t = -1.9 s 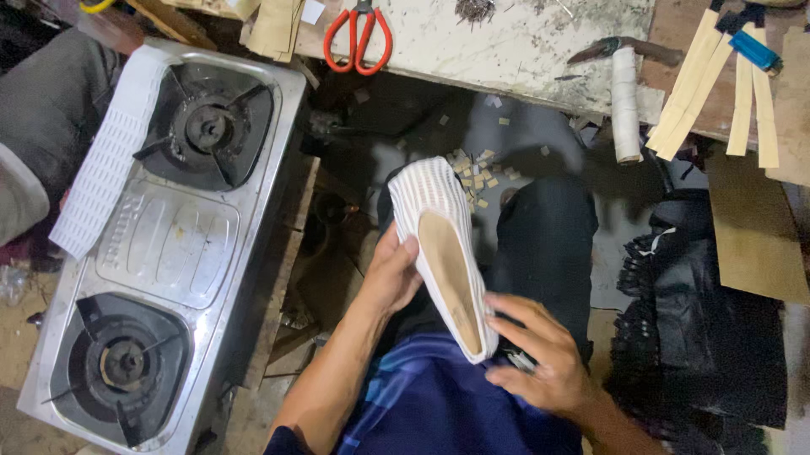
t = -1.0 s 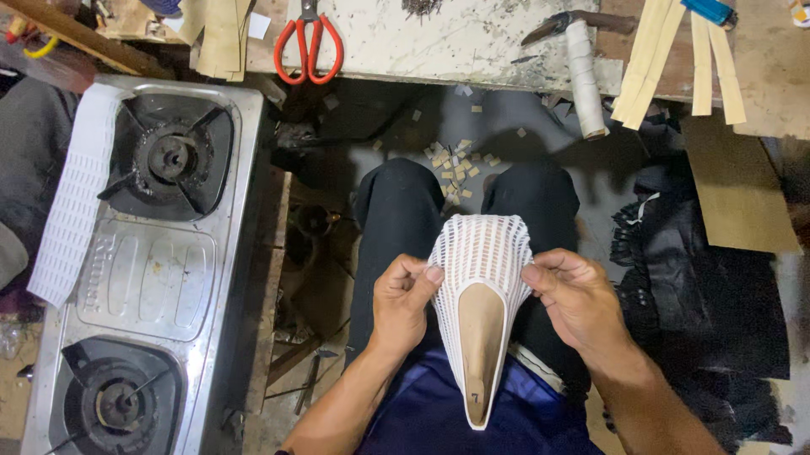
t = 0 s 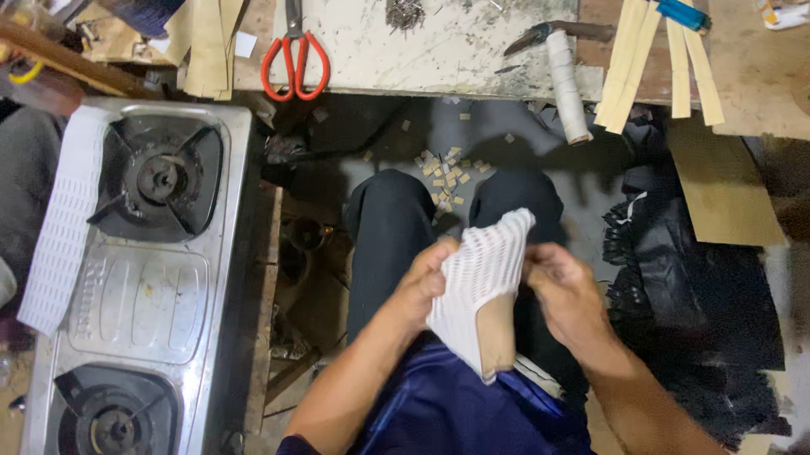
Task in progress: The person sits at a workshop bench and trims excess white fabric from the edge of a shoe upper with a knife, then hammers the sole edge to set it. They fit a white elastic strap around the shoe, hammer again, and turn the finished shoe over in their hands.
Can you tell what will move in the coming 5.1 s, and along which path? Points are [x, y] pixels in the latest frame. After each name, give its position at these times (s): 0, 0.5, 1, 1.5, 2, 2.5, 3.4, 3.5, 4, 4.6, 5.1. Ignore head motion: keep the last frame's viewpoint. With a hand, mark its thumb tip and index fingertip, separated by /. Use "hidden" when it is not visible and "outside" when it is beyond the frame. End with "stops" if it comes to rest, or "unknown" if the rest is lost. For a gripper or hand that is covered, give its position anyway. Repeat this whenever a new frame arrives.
white knit shoe on a last: [483, 288] [456, 218] [458, 220] [452, 223] [458, 220] [455, 226] [457, 225] [455, 223] [446, 238] [453, 221] [453, 241]
pincers with white-wrapped handles: [537, 375] [513, 338] [549, 293] [526, 251] [511, 240] [546, 239] [510, 254] [537, 248] [527, 279] [446, 311] [432, 336]
left hand: [440, 274]/[475, 260] [492, 250]/[482, 215] [490, 251]/[482, 215] [491, 251]/[481, 224] [491, 248]/[486, 224] [484, 251]/[485, 226] [486, 251]/[481, 233] [485, 250]/[479, 235] [516, 237]/[513, 217] [402, 263]/[394, 233] [416, 287]/[410, 270]
right hand: [526, 269]/[522, 254] [521, 359]/[521, 332] [544, 295]/[529, 291] [526, 242]/[498, 215] [522, 243]/[529, 246] [545, 236]/[543, 236] [507, 254]/[518, 257] [522, 241]/[521, 252] [522, 273]/[512, 279] [447, 294]/[445, 301] [457, 321]/[449, 289]

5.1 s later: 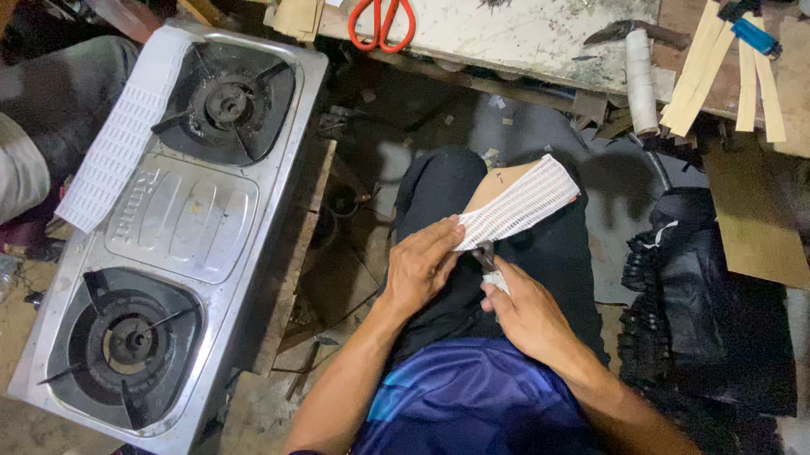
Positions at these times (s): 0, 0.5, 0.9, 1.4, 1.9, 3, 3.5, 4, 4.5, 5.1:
white knit shoe on a last: [506, 209] [498, 201] [502, 199] [505, 199] [508, 193] [516, 190] [514, 189] [510, 191] [505, 188] [508, 223]
pincers with white-wrapped handles: [492, 274] [488, 261] [489, 260] [507, 259] [502, 257] [513, 252] [529, 242] [543, 244] [517, 235] [603, 262]
left hand: [458, 251]/[458, 230] [451, 238]/[449, 216] [469, 227]/[477, 199] [469, 240]/[479, 206] [465, 224]/[473, 200] [477, 217]/[486, 191] [487, 209]/[482, 194] [473, 213]/[480, 184] [465, 217]/[467, 180] [435, 204]/[417, 166]
right hand: [492, 291]/[487, 261] [485, 273]/[483, 243] [487, 269]/[486, 244] [511, 278]/[507, 238] [503, 266]/[503, 243] [514, 263]/[513, 240] [524, 253]/[523, 229] [518, 249]/[516, 241] [511, 243]/[513, 255] [559, 266]/[573, 250]

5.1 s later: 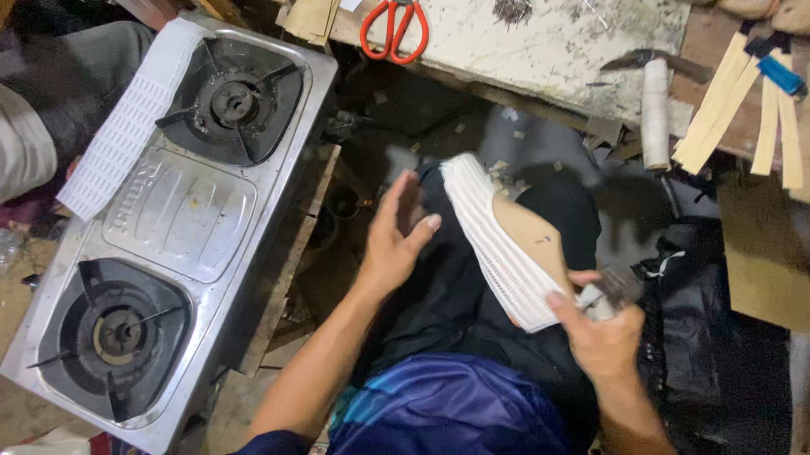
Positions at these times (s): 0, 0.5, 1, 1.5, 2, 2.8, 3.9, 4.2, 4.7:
white knit shoe on a last: [506, 246] [484, 246] [492, 275] [531, 290] [514, 292] [518, 294] [528, 300] [520, 297] [526, 303]
pincers with white-wrapped handles: [600, 297] [575, 331] [579, 316] [572, 278] [569, 278] [582, 278] [594, 292] [571, 290] [579, 294]
left hand: [432, 224]/[418, 184] [423, 226]/[453, 208] [506, 252]/[497, 208] [548, 281]/[545, 219] [541, 268]/[553, 226] [551, 270]/[561, 228] [566, 273]/[575, 236] [556, 258]/[568, 232] [563, 270]/[573, 240]
right hand: [554, 297]/[571, 281] [531, 321]/[550, 296] [561, 323]/[554, 296] [594, 307]/[572, 262] [584, 309]/[575, 257] [600, 315]/[588, 256] [594, 322]/[603, 274] [565, 307]/[586, 266] [575, 320]/[597, 281]

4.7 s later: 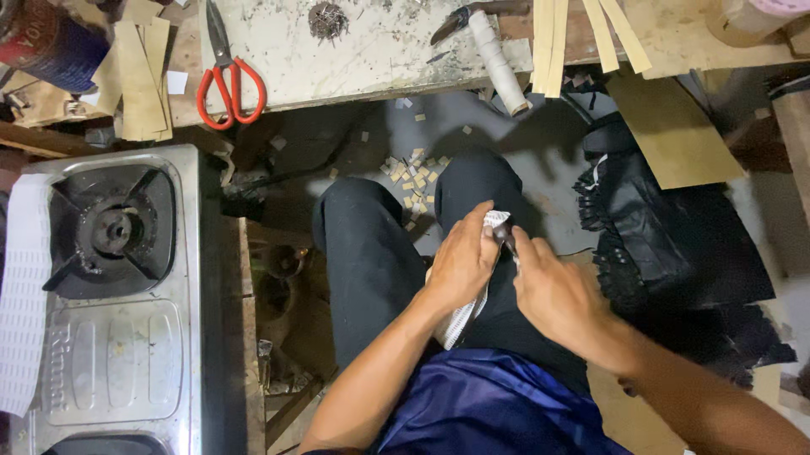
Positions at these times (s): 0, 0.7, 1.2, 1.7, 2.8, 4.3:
white knit shoe on a last: [473, 281] [462, 282] [470, 288] [464, 291] [439, 276] [447, 271]
pincers with white-wrapped handles: [513, 250] [500, 259] [518, 283] [508, 288] [502, 340] [502, 340]
hammer with white-wrapped handle: [492, 52] [492, 52] [492, 52] [492, 52] [488, 45] [466, 246]
left hand: [489, 236]/[487, 203] [475, 228]/[485, 205] [476, 258]/[485, 219] [469, 252]/[486, 225] [419, 219]/[437, 213] [390, 184]/[457, 186]
right hand: [523, 274]/[525, 229] [503, 276]/[509, 235] [516, 293]/[499, 287] [512, 302]/[511, 277] [489, 96]/[503, 61] [484, 275]/[482, 246]

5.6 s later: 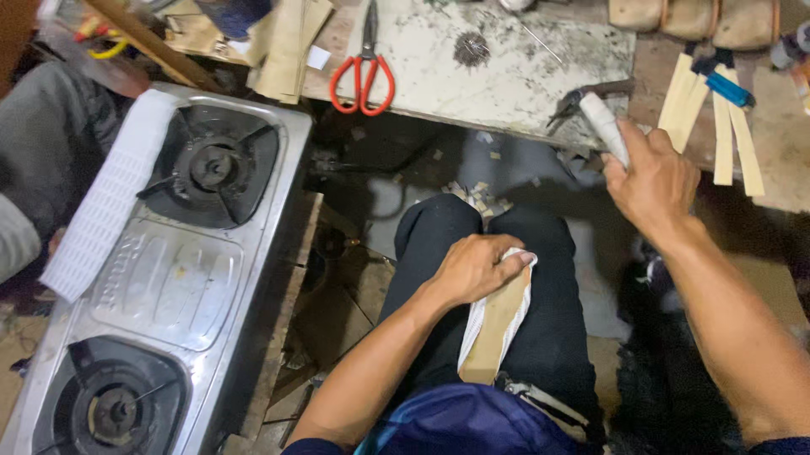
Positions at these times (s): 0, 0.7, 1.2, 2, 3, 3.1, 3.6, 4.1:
white knit shoe on a last: [499, 313] [491, 310] [489, 320] [480, 316] [544, 342] [538, 335] [523, 288] [472, 274]
pincers with white-wrapped handles: [542, 401] [519, 396] [560, 399] [568, 362] [626, 374] [613, 369] [606, 330] [511, 301]
left hand: [524, 259]/[521, 252] [498, 277]/[501, 257] [499, 298]/[505, 267] [487, 289]/[490, 251] [549, 353]/[557, 311] [544, 346]/[550, 301] [536, 303]/[529, 248] [454, 259]/[472, 231]
right hand: [607, 161]/[619, 124] [517, 414]/[515, 385] [559, 363]/[530, 374] [581, 354]/[558, 336] [602, 391]/[578, 347] [592, 383]/[581, 342] [592, 346]/[582, 284] [518, 303]/[505, 258]

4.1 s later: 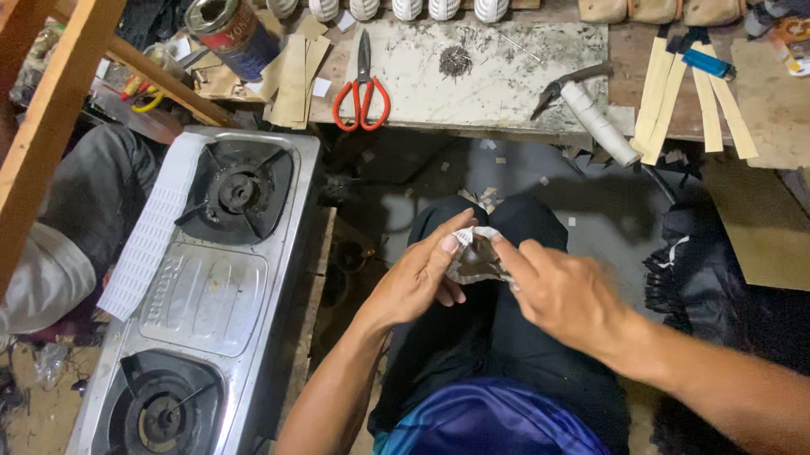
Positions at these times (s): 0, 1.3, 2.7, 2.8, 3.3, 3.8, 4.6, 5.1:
white knit shoe on a last: [471, 257] [490, 274] [495, 287] [493, 283] stops
pincers with white-wrapped handles: [501, 269] [517, 308] [552, 326] [544, 320] [515, 329] [543, 347] [525, 330] [520, 326]
left hand: [451, 242]/[468, 219] [480, 271]/[483, 233] [510, 321]/[506, 259] [503, 317]/[500, 255] [475, 295]/[479, 254] [491, 326]/[493, 277] [475, 311]/[485, 261] [484, 315]/[490, 263]
right hand: [518, 281]/[500, 239] [515, 320]/[509, 276] [574, 360]/[536, 298] [558, 344]/[530, 289] [513, 336]/[507, 297] [552, 359]/[544, 355] [522, 341]/[509, 315] [533, 346]/[514, 297]

